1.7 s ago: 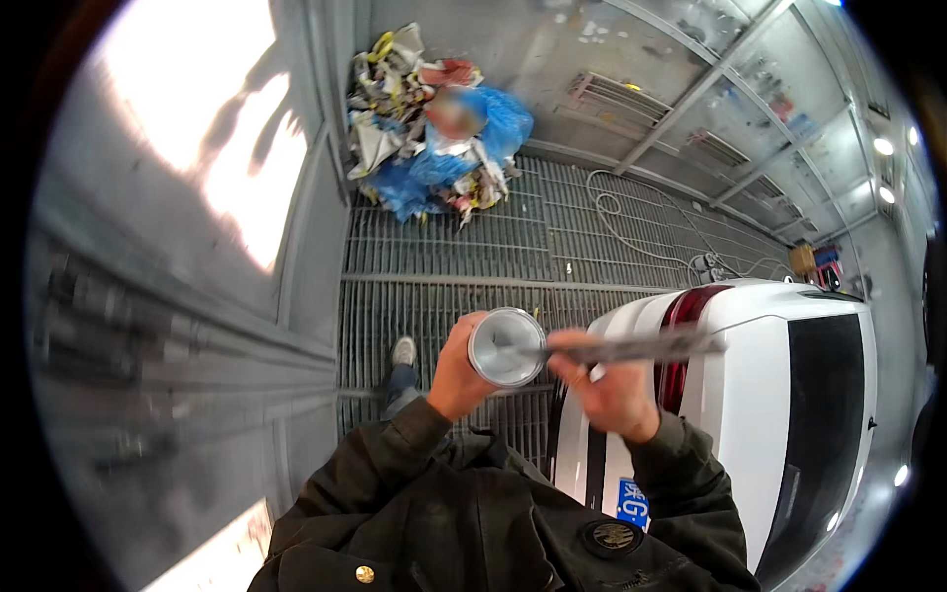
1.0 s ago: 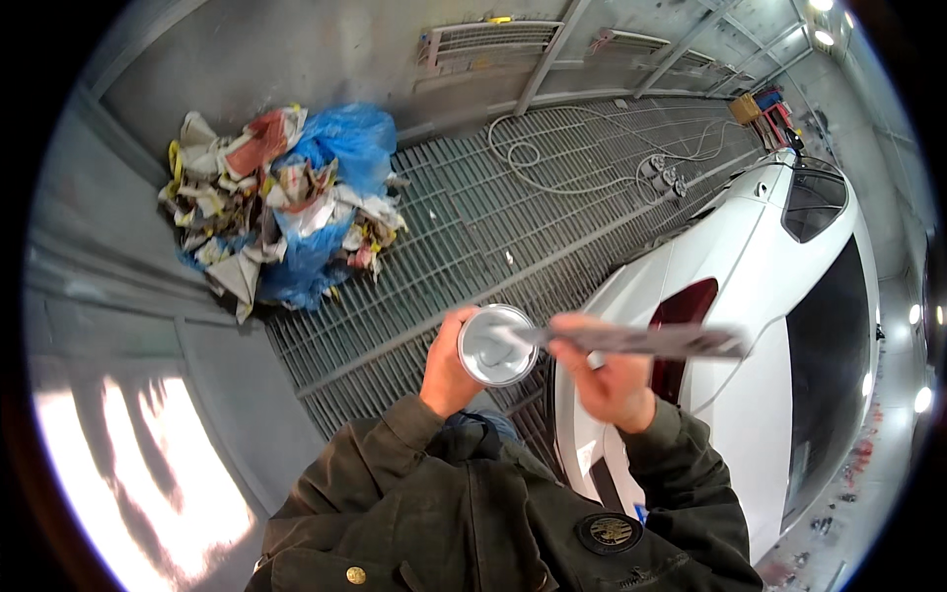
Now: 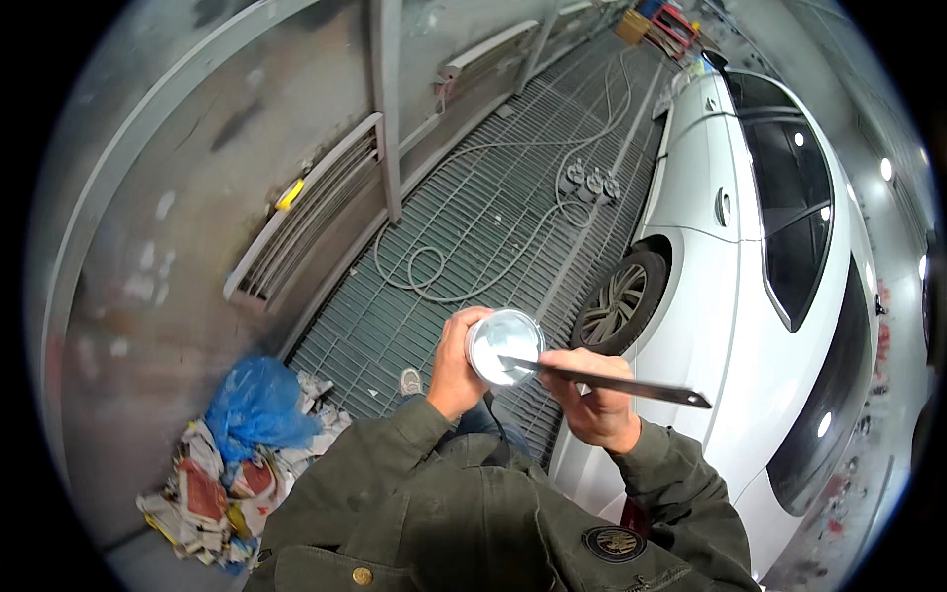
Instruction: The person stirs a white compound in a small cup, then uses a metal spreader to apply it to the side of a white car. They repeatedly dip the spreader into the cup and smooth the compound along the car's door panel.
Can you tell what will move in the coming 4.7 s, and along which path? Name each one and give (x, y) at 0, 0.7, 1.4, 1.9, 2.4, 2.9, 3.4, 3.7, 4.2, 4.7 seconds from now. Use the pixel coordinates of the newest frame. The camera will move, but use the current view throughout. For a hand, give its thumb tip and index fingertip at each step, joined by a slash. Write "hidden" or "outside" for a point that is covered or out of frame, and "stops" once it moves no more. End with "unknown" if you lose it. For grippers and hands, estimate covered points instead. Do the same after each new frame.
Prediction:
small plastic cup of white paint: (505, 349) (559, 139) (604, 72) (622, 55) (652, 45) (672, 49) (676, 50) (683, 57) (680, 65) (679, 65)
metal paint mixing stick: (607, 382) (642, 103) (665, 46) (666, 27) (686, 29) (702, 38) (701, 31) (697, 34) (695, 40) (694, 42)
left hand: (505, 362)/(490, 319) (569, 154)/(549, 123) (607, 81)/(600, 63) (618, 61)/(619, 47) (651, 48)/(650, 40) (669, 50)/(672, 47) (672, 50)/(682, 51) (680, 57)/(688, 60) (675, 62)/(687, 70) (675, 61)/(686, 71)
right hand: (550, 376)/(544, 357) (607, 105)/(605, 88) (643, 46)/(644, 37) (646, 27)/(647, 20) (674, 30)/(675, 24) (691, 37)/(694, 37) (690, 31)/(694, 32) (695, 37)/(698, 37) (696, 45)/(698, 46) (692, 45)/(698, 46)

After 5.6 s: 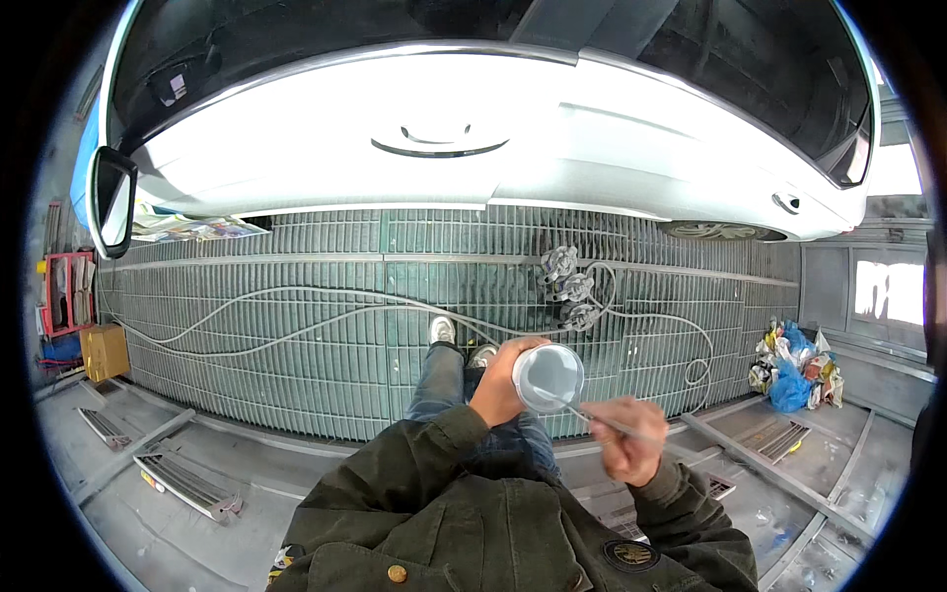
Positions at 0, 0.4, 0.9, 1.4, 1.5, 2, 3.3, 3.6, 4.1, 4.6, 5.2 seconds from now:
small plastic cup of white paint: (547, 379) (523, 344) (495, 300) (481, 254) (472, 247) (510, 198) (513, 179) stops
metal paint mixing stick: (599, 420) (560, 353) (535, 299) (529, 261) (516, 258) (546, 172) (558, 137) (543, 131) (536, 138) (535, 158) (547, 146)
left hand: (552, 389)/(543, 344) (523, 357)/(515, 317) (498, 313)/(488, 282) (488, 263)/(474, 238) (485, 259)/(469, 230) (519, 223)/(508, 196) (526, 198)/(512, 179) (528, 199)/(512, 180) (529, 201)/(512, 180) (529, 201)/(509, 176) (533, 193)/(509, 172)
right hand: (594, 411)/(597, 398) (548, 353)/(548, 341) (508, 303)/(505, 292) (501, 271)/(500, 265) (496, 265)/(495, 257) (537, 188)/(548, 191) (565, 123)/(567, 129) (560, 104)/(556, 111) (560, 102)/(555, 106) (539, 152)/(537, 150) (546, 144)/(546, 143)

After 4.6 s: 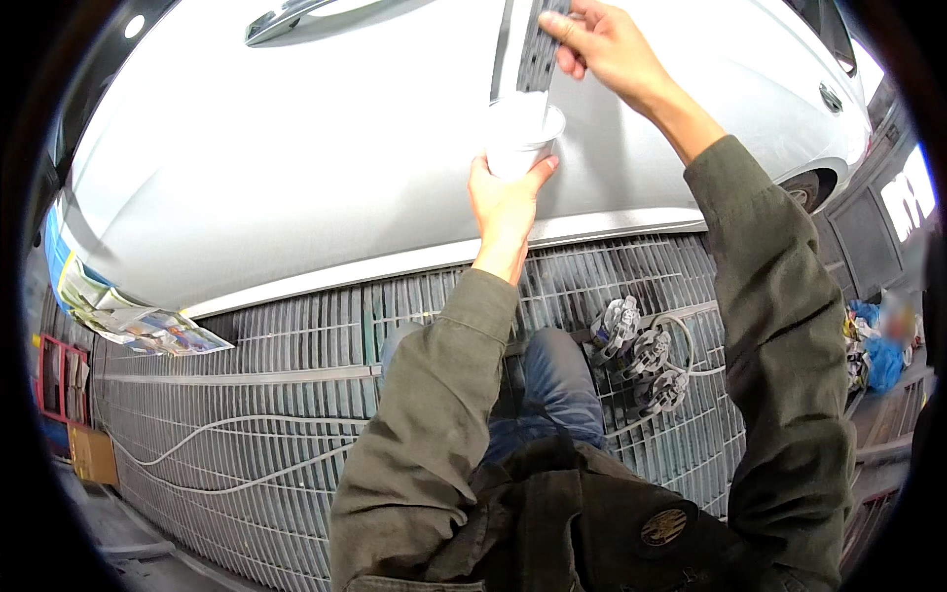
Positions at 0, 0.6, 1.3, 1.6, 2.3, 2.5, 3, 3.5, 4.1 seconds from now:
small plastic cup of white paint: (519, 141) (522, 144) (517, 143) (527, 141) (503, 149) (504, 149) (502, 155) (536, 320) (520, 306)
metal paint mixing stick: (539, 52) (550, 32) (525, 19) (534, 21) outside outside (529, 39) (607, 203) (587, 225)
left hand: (554, 163)/(511, 146) (557, 159)/(509, 148) (550, 163)/(510, 152) (554, 159)/(516, 149) (543, 167)/(507, 154) (542, 168)/(506, 156) (538, 181)/(498, 156) (543, 362)/(555, 314) (541, 328)/(503, 291)
right hand: (540, 29)/(537, 42) (546, 22)/(547, 36) outside outside outside outside (521, 57)/(524, 67) (629, 167)/(587, 256) (609, 188)/(571, 225)

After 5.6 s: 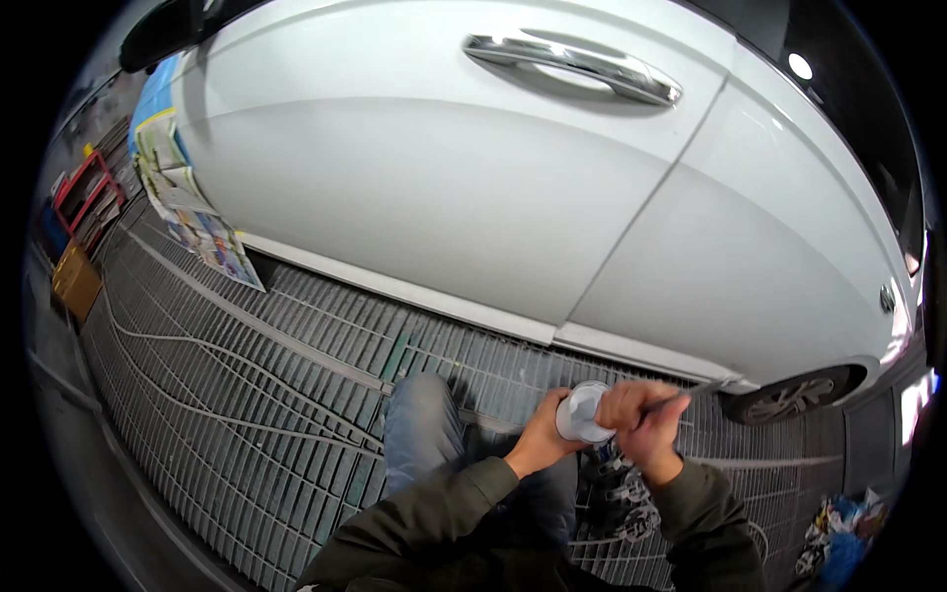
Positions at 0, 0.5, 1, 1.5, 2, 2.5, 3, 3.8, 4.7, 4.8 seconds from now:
small plastic cup of white paint: (584, 413) (583, 414) (571, 414) (571, 412) (585, 470) (574, 416) (571, 408) (582, 358) (637, 252) (632, 254)
metal paint mixing stick: (658, 403) (663, 404) (647, 415) (655, 418) (654, 388) (683, 367) (688, 372) (687, 292) (707, 167) (710, 164)
left hand: (587, 443)/(572, 394) (587, 443)/(576, 396) (576, 443)/(561, 398) (583, 438)/(562, 392) (558, 492)/(585, 451) (582, 438)/(570, 388) (580, 432)/(564, 381) (602, 391)/(584, 340) (651, 292)/(629, 252) (648, 292)/(624, 253)
right hand: (699, 399)/(638, 422) (703, 397)/(639, 423) (676, 411)/(620, 434) (684, 413)/(625, 437) (691, 365)/(623, 441) (717, 363)/(641, 394) (722, 372)/(643, 397) (725, 266)/(677, 304) (692, 185)/(692, 196) (695, 180)/(696, 193)

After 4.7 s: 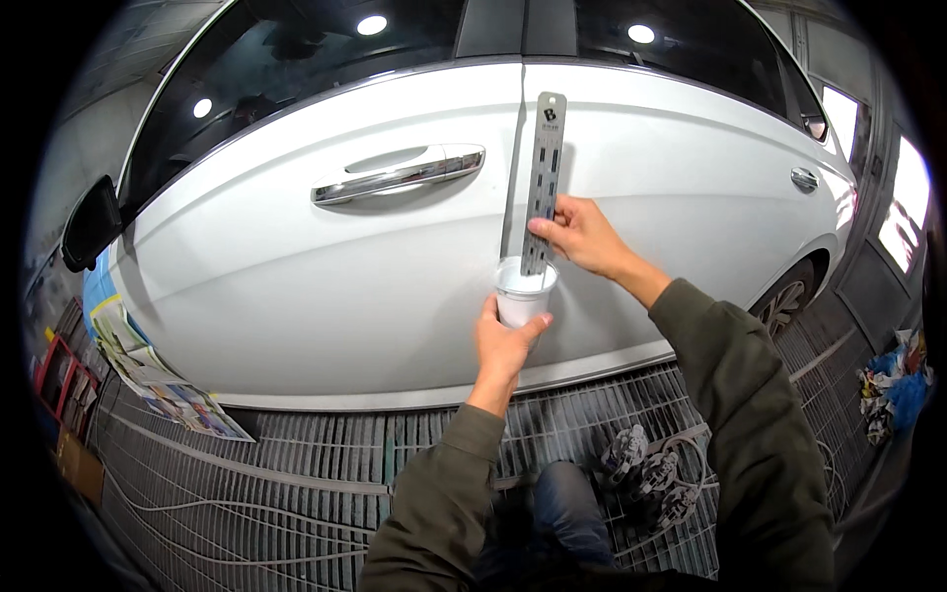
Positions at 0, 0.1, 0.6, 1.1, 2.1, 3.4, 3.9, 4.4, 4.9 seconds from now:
metal paint mixing stick: (542, 192) (544, 188) (534, 174) (523, 198) stops
right hand: (534, 216)/(541, 224) (536, 210)/(544, 219) (529, 145)/(544, 159) (519, 141)/(525, 158) (521, 146)/(531, 159) (522, 133)/(524, 145) stops

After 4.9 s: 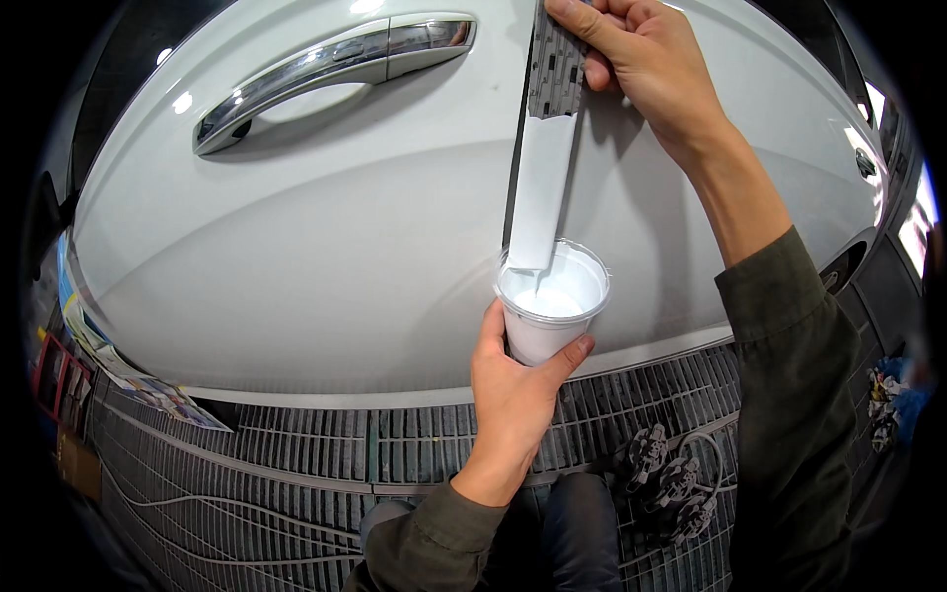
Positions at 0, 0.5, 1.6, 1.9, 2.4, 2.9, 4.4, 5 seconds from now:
small plastic cup of white paint: (550, 302) (548, 302) (538, 298) (542, 296) (538, 279) (539, 275) (539, 279) (570, 416)
metal paint mixing stick: (552, 115) (550, 117) (553, 50) (555, 57) (595, 107) (578, 77) (561, 61) (700, 389)
left hand: (590, 340)/(540, 296) (589, 341)/(540, 298) (579, 334)/(530, 292) (579, 334)/(537, 294) (575, 316)/(531, 277) (579, 311)/(530, 272) (572, 313)/(532, 280) (592, 439)/(572, 387)
right hand: (551, 14)/(555, 33) (550, 12)/(553, 35) (545, 41)/(557, 65) (545, 49)/(557, 72) (584, 144)/(590, 165) (582, 59)/(584, 85) (556, 41)/(561, 67) (639, 426)/(624, 398)

